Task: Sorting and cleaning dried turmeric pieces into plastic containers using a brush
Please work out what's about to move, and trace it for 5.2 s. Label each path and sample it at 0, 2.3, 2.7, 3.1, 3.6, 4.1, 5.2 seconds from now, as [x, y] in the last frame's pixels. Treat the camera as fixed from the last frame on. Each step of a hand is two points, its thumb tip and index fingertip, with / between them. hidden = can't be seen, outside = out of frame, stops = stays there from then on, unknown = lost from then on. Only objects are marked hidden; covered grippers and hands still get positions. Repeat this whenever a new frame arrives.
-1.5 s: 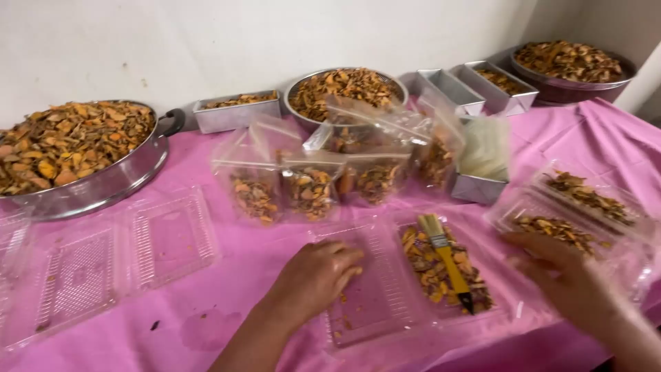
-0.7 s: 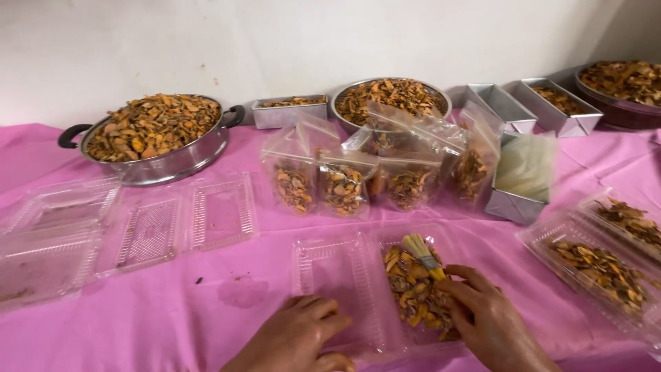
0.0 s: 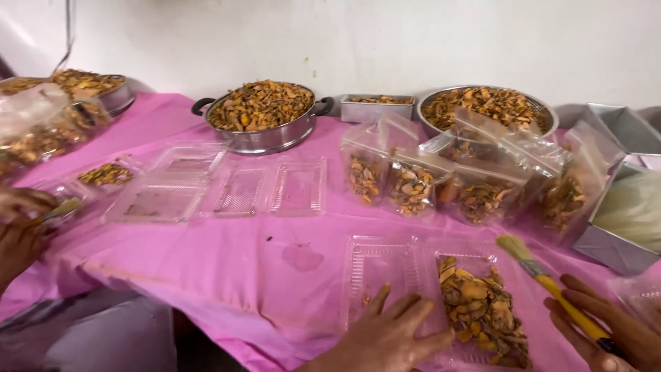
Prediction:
yellow-handled brush: [558, 292] [483, 269] [481, 245] [480, 251] [477, 262] [493, 236] [488, 262]
clear clamshell container with turmeric pieces: [430, 305] hidden [404, 277] [410, 272] [413, 270] [414, 271] [419, 271]
right hand: [587, 337]/[562, 292] [479, 269]/[473, 262] [479, 249]/[472, 237] [486, 255]/[480, 243] [483, 261]/[467, 258] [481, 237]/[481, 244] [486, 246]/[486, 257]

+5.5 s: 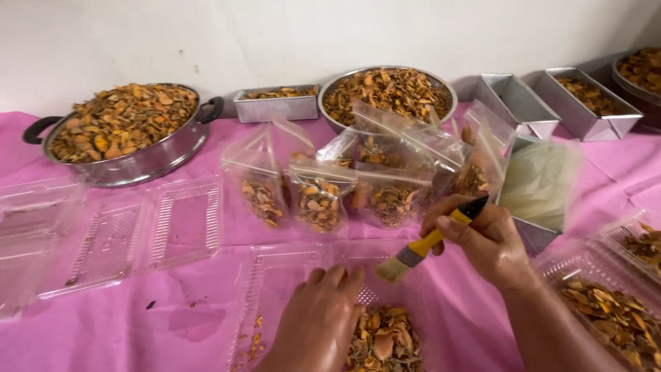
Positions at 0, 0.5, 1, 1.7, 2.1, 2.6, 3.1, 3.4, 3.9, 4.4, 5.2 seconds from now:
yellow-handled brush: [429, 241] [427, 236] [427, 234] [425, 240] [432, 239] [429, 243] [420, 252] [449, 222] [451, 218] [450, 222] [431, 227]
dried turmeric slice: hidden hidden hidden hidden [365, 312] [350, 275] [353, 271] [372, 273] [364, 269] [364, 269] hidden
left hand: [357, 313]/[359, 275] outside/[385, 336] [386, 355]/[377, 338] [389, 351]/[376, 332] [371, 309]/[362, 311] [344, 273]/[350, 259] [344, 267]/[350, 257] [369, 270]/[376, 264] [404, 334]/[400, 336] [356, 315]/[370, 324] [353, 284]/[357, 282]
right hand: [440, 223]/[425, 229] [444, 214]/[429, 219] [440, 213]/[426, 219] [439, 217]/[425, 226] [466, 216]/[448, 218] [454, 243]/[436, 241] [449, 223]/[437, 230] [471, 200]/[469, 201] [473, 199]/[469, 200] [471, 201]/[464, 202] [455, 211]/[448, 214]

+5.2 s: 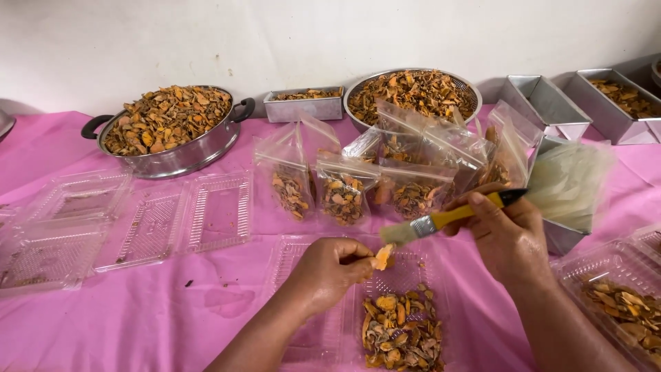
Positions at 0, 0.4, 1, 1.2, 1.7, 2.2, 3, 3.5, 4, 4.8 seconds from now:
yellow-handled brush: [450, 217] [472, 203] [469, 205] [470, 207] [464, 214] [470, 204] [472, 204] [450, 234] [469, 205] [473, 207]
dried turmeric slice: hidden hidden hidden hidden [373, 249] [385, 259] hidden hidden hidden hidden
left hand: [373, 268]/[377, 267] [385, 259]/[377, 269] [375, 323]/[373, 312] [368, 314]/[378, 314] [371, 252]/[373, 250] [373, 270]/[377, 278] [384, 287]/[396, 293] [371, 246]/[375, 241] [376, 274]/[390, 272] [395, 287]/[394, 294]
right hand: [475, 202]/[468, 204] [498, 185]/[494, 187] [491, 186]/[490, 187] [491, 186]/[491, 185] [476, 201]/[464, 206] [495, 186]/[494, 186] [497, 186]/[493, 189] [474, 213]/[459, 215] [489, 186]/[490, 188] [496, 187]/[493, 190]

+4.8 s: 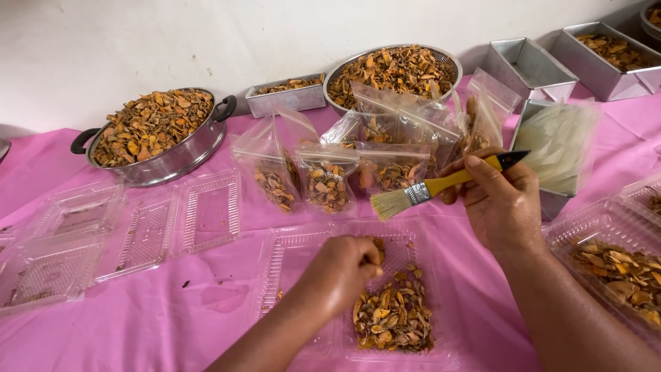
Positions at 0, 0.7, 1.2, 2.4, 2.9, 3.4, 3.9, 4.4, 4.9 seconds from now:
yellow-handled brush: [447, 183] [426, 194] [443, 182] [430, 198] [432, 196] [455, 178] stops
dried turmeric slice: hidden hidden hidden [353, 211] [360, 210] [373, 241] hidden hidden hidden
left hand: [380, 270]/[379, 278] [376, 235]/[373, 234] [367, 270]/[376, 272] [356, 224]/[359, 212] [363, 225]/[365, 210] [367, 246]/[373, 247] [368, 315]/[376, 325] [371, 302]/[392, 304] [367, 293]/[379, 259]
right hand: [468, 161]/[466, 164] [436, 179]/[430, 182] [454, 163]/[448, 172] [453, 185]/[439, 186] [458, 178]/[449, 179] [476, 156]/[478, 160] [475, 157]/[476, 162] [475, 157]/[476, 163] [472, 161]/[471, 164]

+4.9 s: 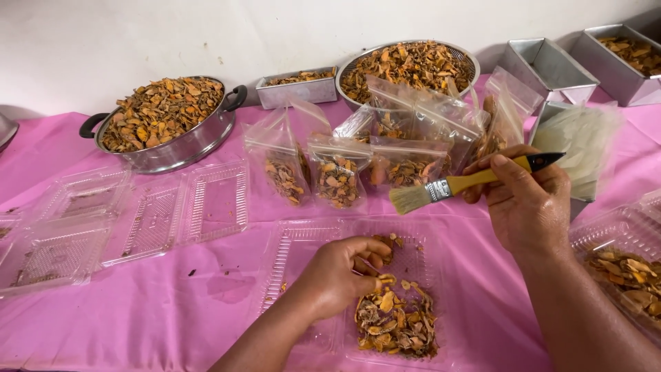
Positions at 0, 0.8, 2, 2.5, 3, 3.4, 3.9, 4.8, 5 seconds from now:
yellow-handled brush: [472, 180] [436, 218] [467, 180] [465, 180] [466, 180] [469, 179] [469, 184] [447, 225] [449, 229]
dried turmeric slice: [385, 279] [366, 249] hidden hidden hidden hidden hidden hidden hidden
dried turmeric slice: hidden hidden hidden hidden hidden hidden [411, 298] [381, 283] [370, 269]
left hand: [377, 290]/[391, 257] [364, 252]/[354, 211] [393, 297]/[427, 281] [399, 325]/[415, 336] [396, 334]/[419, 334] [404, 344]/[415, 348] [407, 307]/[414, 297] [384, 282]/[386, 268] [372, 270]/[374, 256]
right hand: [494, 160]/[493, 164] [458, 198]/[445, 202] [486, 162]/[490, 166] [484, 163]/[489, 166] [486, 162]/[491, 165] [488, 161]/[493, 164] [489, 166]/[488, 168] [476, 202]/[465, 206] [477, 207]/[464, 210]

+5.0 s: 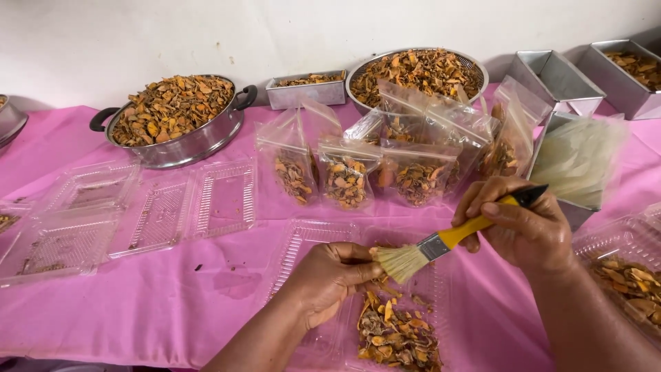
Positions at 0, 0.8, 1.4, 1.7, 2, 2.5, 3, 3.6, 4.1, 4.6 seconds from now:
yellow-handled brush: [461, 231] [474, 202] [480, 194] [481, 193] [481, 194] [477, 199] [474, 197] [448, 211] [445, 213] [449, 210]
dried turmeric slice: [378, 271] [378, 252] hidden hidden hidden hidden hidden hidden hidden hidden
left hand: [380, 271]/[381, 258] [380, 264]/[381, 255] [388, 266]/[400, 263] [396, 275]/[411, 267] [399, 316]/[409, 321] [390, 247]/[396, 236] [394, 246]/[398, 242] [393, 309]/[395, 319] [392, 324]/[396, 332] [388, 306]/[384, 325]
right hand: [489, 211]/[477, 214] [494, 182]/[490, 188] [501, 173]/[500, 181] [502, 172]/[500, 179] [501, 172]/[500, 178] [501, 182]/[494, 188] [485, 181]/[481, 186] [447, 201]/[443, 208] [446, 203]/[442, 209] [452, 199]/[448, 205]

